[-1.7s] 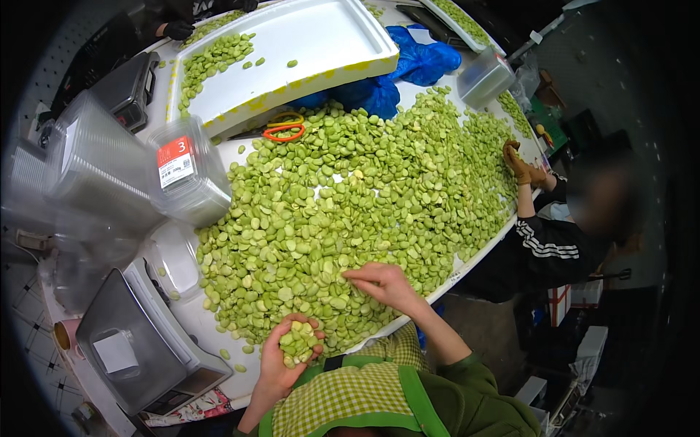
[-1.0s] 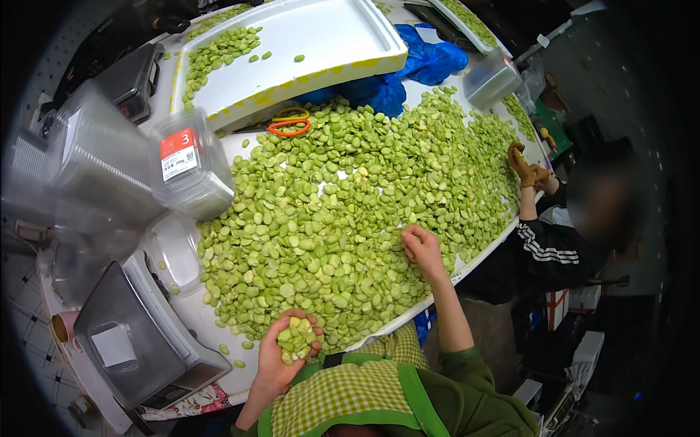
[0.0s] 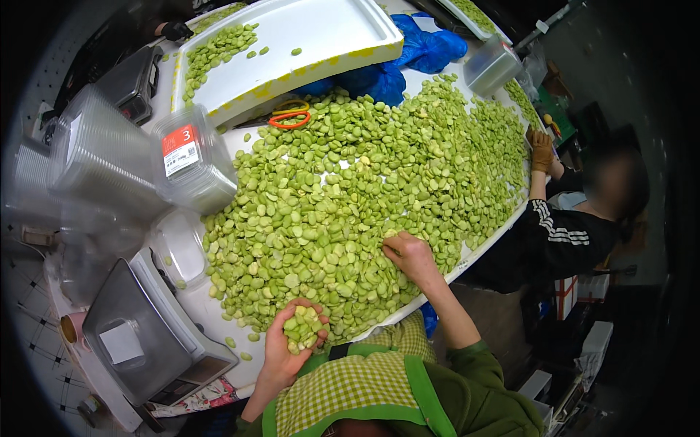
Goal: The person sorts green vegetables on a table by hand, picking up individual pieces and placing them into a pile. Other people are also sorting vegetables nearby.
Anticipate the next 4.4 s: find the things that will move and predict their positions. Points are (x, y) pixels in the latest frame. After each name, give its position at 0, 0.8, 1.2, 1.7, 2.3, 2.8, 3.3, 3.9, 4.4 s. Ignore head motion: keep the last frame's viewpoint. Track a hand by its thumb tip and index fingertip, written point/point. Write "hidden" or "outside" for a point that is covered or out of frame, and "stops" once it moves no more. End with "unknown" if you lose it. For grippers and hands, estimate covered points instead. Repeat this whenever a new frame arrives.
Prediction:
handful of pale green broad beans: (302, 329) (422, 303) (402, 288) (402, 288) hidden hidden hidden hidden hidden
left hand: (289, 305)/(303, 305) (469, 308)/(471, 295) (484, 318)/(494, 296) (393, 314)/(401, 313) (306, 313)/(314, 305) (297, 313)/(306, 308) (297, 313)/(306, 308) (305, 314)/(315, 309) (340, 305)/(354, 298)
right hand: (386, 251)/(388, 242) (469, 310)/(470, 308) (470, 310)/(472, 302) (459, 296)/(464, 283) (377, 261)/(371, 249) (384, 254)/(379, 245) (405, 243)/(406, 239) (387, 248)/(386, 247) (383, 294)/(382, 289)

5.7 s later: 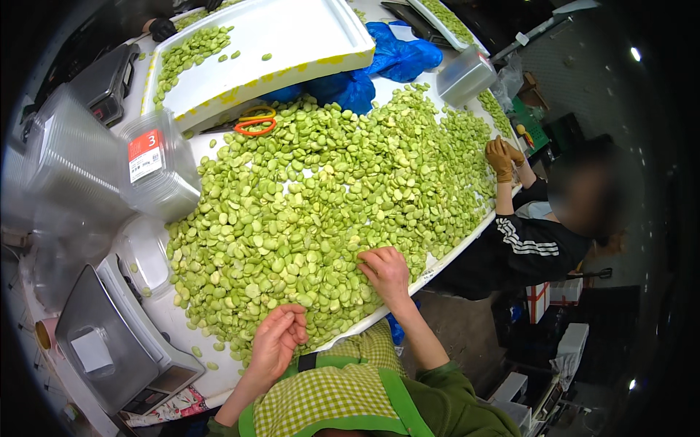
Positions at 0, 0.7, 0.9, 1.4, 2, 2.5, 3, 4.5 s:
small handful of green and yellowish broad beans: hidden hidden hidden hidden hidden hidden (309, 325) (290, 323)
left hand: (287, 313)/(298, 307) (307, 308)/(323, 310) (290, 311)/(303, 309) (290, 315)/(301, 309) (292, 315)/(304, 312) (307, 309)/(319, 305) (304, 311)/(317, 313) (284, 314)/(293, 314)
right hand: (362, 265)/(364, 257) (394, 269)/(394, 253) (392, 243)/(407, 227) (329, 290)/(324, 265) (380, 238)/(378, 225) (377, 263)/(375, 256) (390, 222)/(388, 204) (384, 207)/(389, 198)

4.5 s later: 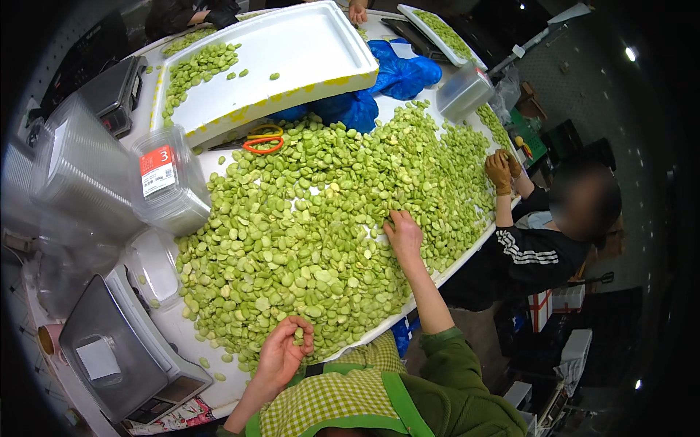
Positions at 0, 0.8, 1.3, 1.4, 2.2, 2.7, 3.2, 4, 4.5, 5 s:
right hand: (386, 223)/(391, 214) (389, 220)/(390, 214) (386, 218)/(388, 214) (401, 219)/(402, 214) (404, 232)/(399, 234) (381, 224)/(383, 220) (426, 249)/(425, 244) (375, 251)/(374, 238) (380, 246)/(384, 238) (384, 243)/(384, 240)

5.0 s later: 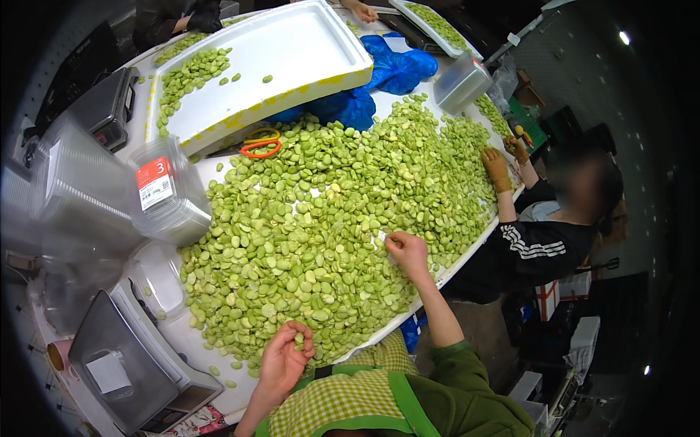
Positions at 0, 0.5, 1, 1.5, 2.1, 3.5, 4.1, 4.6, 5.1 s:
small handful of green and yellowish broad beans: (299, 341) (302, 341) (341, 324) (322, 322) (304, 326) (304, 308) (291, 320) stops
left hand: (292, 331)/(299, 329) (295, 331)/(303, 329) (332, 309)/(348, 306) (317, 306)/(327, 306) (300, 307)/(309, 307) (295, 287)/(310, 285) (284, 301)/(294, 300) stops
right hand: (389, 241)/(389, 239) (388, 248)/(389, 240) (375, 293)/(368, 292) (341, 265)/(337, 253) (346, 256)/(339, 235) (322, 245)/(310, 230) (335, 242)/(316, 226) (281, 175)/(276, 164) (301, 185)/(301, 180)

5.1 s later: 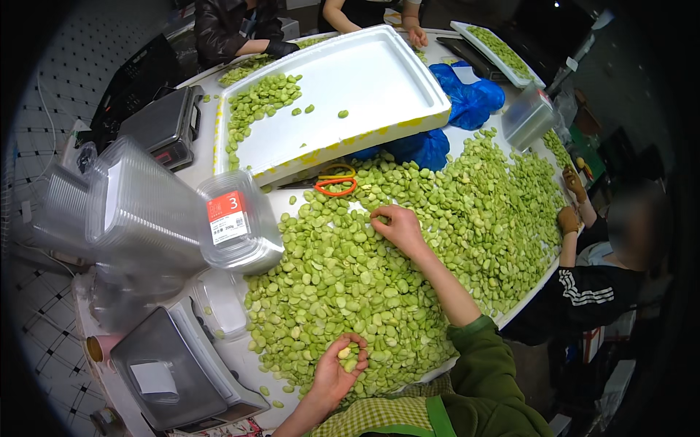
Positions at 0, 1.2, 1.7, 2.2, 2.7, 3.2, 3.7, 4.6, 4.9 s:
small handful of green and yellowish broad beans: (349, 356) (340, 356) (332, 336) (340, 338) (340, 342) (341, 342) (336, 342) (322, 322) (318, 328)
left hand: (345, 339)/(355, 340) (337, 340)/(347, 340) (322, 320)/(334, 315) (332, 314)/(345, 309) (335, 326)/(345, 325) (336, 325)/(346, 324) (330, 324)/(340, 322) (311, 303)/(321, 300) (311, 310)/(320, 308)
right hand: (374, 223)/(373, 218) (333, 217)/(336, 211) (351, 274)/(342, 263) (346, 343)/(335, 331) (338, 212)/(338, 209) (343, 205)/(344, 203) (333, 210)/(332, 211) (341, 276)/(331, 269) (382, 180)/(368, 168)

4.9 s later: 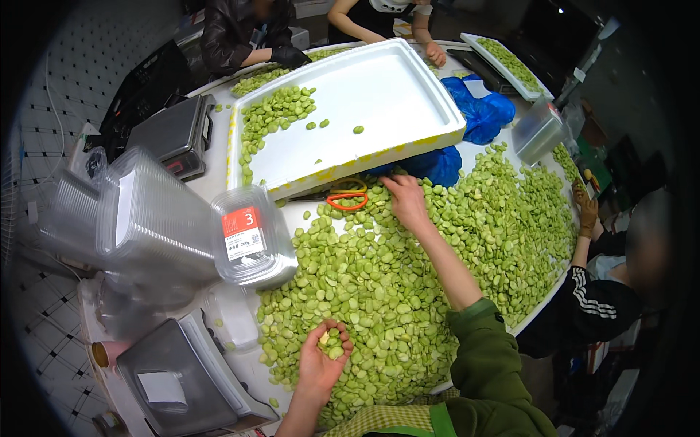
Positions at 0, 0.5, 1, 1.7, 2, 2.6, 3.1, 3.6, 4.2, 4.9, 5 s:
small handful of green and yellowish broad beans: (330, 343) (334, 358) (333, 361) (333, 362) (335, 360) (328, 366) (323, 366) (329, 360) (340, 352) (347, 361) (345, 363)
left hand: (323, 326)/(332, 324) (328, 341)/(336, 339) (329, 348)/(333, 342) (329, 347)/(333, 341) (327, 344)/(336, 340) (319, 349)/(329, 347) (316, 349)/(325, 347) (321, 344)/(331, 346) (324, 334)/(338, 331) (337, 344)/(349, 343) (338, 345)/(350, 343)
right hand: (393, 197)/(380, 184) (423, 275)/(412, 271) (374, 248)/(370, 244) (392, 242)/(393, 237) (358, 320)/(354, 312) (402, 248)/(398, 241) (400, 242)/(398, 235) (373, 248)/(372, 241) (359, 318)/(357, 309) outside outside

